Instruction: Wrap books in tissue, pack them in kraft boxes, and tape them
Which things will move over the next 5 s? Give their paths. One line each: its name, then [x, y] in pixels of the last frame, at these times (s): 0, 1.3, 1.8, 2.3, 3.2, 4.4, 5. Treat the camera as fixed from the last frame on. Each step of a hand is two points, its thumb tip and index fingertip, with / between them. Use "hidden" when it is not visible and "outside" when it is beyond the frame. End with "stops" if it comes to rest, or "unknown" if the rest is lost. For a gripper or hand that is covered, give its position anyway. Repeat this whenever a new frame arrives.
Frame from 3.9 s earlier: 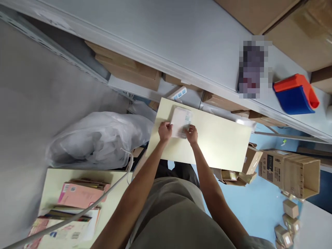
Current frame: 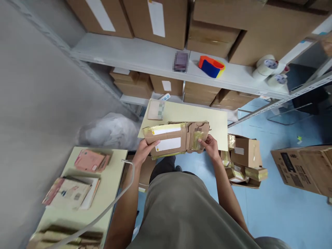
small kraft box with white labels: [176, 138] [193, 121] [192, 120] [192, 124] [193, 123] stops
left hand: [161, 141]/[158, 136] [186, 118]/[186, 108] [183, 108]/[182, 111] [185, 115]/[181, 116] [186, 119]/[183, 120] [185, 116]/[183, 116] [185, 116]/[182, 115]
right hand: [200, 139]/[201, 137] [208, 121]/[209, 116] [209, 118]/[206, 117] [206, 116]/[202, 118] [208, 119]/[205, 122] [206, 118]/[205, 117] [207, 117]/[205, 117]

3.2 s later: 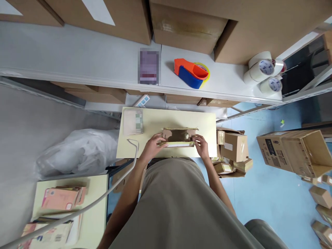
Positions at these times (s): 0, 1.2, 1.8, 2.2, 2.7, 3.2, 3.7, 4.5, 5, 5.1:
orange and blue tape dispenser: [191, 73] [191, 73] [191, 73] [191, 73] [191, 73] [191, 72] [177, 108] [165, 133] [165, 140] [165, 141]
left hand: [168, 143]/[166, 142] [167, 136]/[166, 136] [167, 135]/[163, 133] [167, 135]/[163, 134] [168, 129]/[164, 125] [175, 93]/[176, 88] [146, 117]/[145, 110] [131, 142]/[134, 134] [135, 146]/[138, 139] [136, 146]/[139, 140]
right hand: [194, 139]/[191, 139] [192, 137]/[191, 133] [193, 136]/[191, 132] [192, 136]/[192, 132] [197, 127]/[200, 121] [186, 79]/[193, 72] [173, 118]/[182, 106] [161, 146]/[166, 134] [160, 153]/[167, 141] [160, 155]/[168, 143]

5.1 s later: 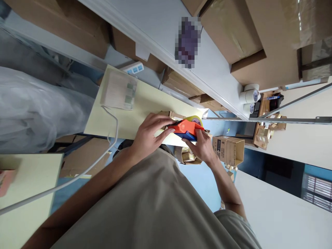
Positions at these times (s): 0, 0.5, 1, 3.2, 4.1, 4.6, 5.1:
small kraft box with white labels: [172, 116] [172, 116] [172, 116] hidden [177, 125] [174, 124] [167, 125]
orange and blue tape dispenser: [188, 129] [185, 132] [181, 142] [182, 128] [188, 128] [184, 127] [192, 128]
left hand: [174, 128]/[175, 123] [175, 132]/[175, 126] [170, 128]/[168, 134] unknown
right hand: [182, 141]/[189, 131] [182, 143]/[189, 135] [180, 149]/[188, 146] [175, 129]/[189, 132] [185, 130]/[193, 131] [184, 129]/[187, 126] [197, 130]/[199, 130]

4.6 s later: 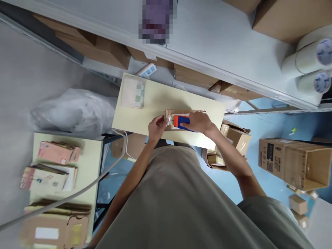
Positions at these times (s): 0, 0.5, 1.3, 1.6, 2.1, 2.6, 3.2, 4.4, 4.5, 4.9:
small kraft box with white labels: [179, 119] [173, 120] [173, 120] [173, 120] [173, 120] [173, 120] [172, 119] [175, 115] stops
orange and blue tape dispenser: [186, 123] [196, 124] [200, 128] [196, 128] [203, 125] [219, 48] [216, 38] stops
left hand: [168, 119]/[164, 116] [158, 116]/[158, 115] [159, 119]/[158, 118] [157, 116]/[157, 116] [157, 111]/[157, 111] [207, 71]/[217, 56] [157, 113]/[156, 112] [156, 124]/[159, 123] [155, 122]/[158, 120] [161, 114]/[160, 106]
right hand: [180, 125]/[188, 121] [193, 125]/[201, 126] [197, 129]/[201, 129] [193, 129]/[198, 129] [201, 125]/[205, 129] [214, 67]/[226, 53] [192, 110]/[199, 104] [184, 129]/[186, 128] [187, 126]/[189, 126] [189, 119]/[191, 118]

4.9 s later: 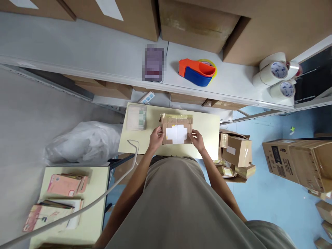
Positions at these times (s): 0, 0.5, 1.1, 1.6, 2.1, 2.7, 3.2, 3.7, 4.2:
tissue-wrapped book: [136, 117] [136, 117] [136, 117] [136, 117] [136, 117] [136, 117] [138, 117] [141, 121] [134, 124]
left hand: [164, 132]/[162, 126] [159, 139]/[159, 134] [171, 138]/[173, 131] [167, 142]/[170, 137] [168, 144]/[172, 141] [164, 141]/[167, 138] [131, 125]/[128, 121] [135, 126]/[134, 129] [123, 124]/[120, 125]
right hand: [189, 133]/[190, 131] [193, 140]/[192, 141] [183, 136]/[182, 129] [192, 135]/[190, 127] [190, 127]/[188, 119] [184, 128]/[185, 124] [139, 127]/[144, 123] unknown

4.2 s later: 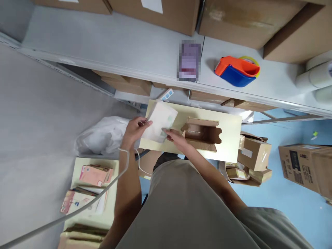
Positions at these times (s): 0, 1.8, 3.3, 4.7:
tissue-wrapped book: [160, 122] [217, 132] [213, 132] [213, 132]
left hand: [152, 122]/[147, 122] [204, 130]/[206, 126] [189, 133]/[188, 127] [184, 124]/[183, 122]

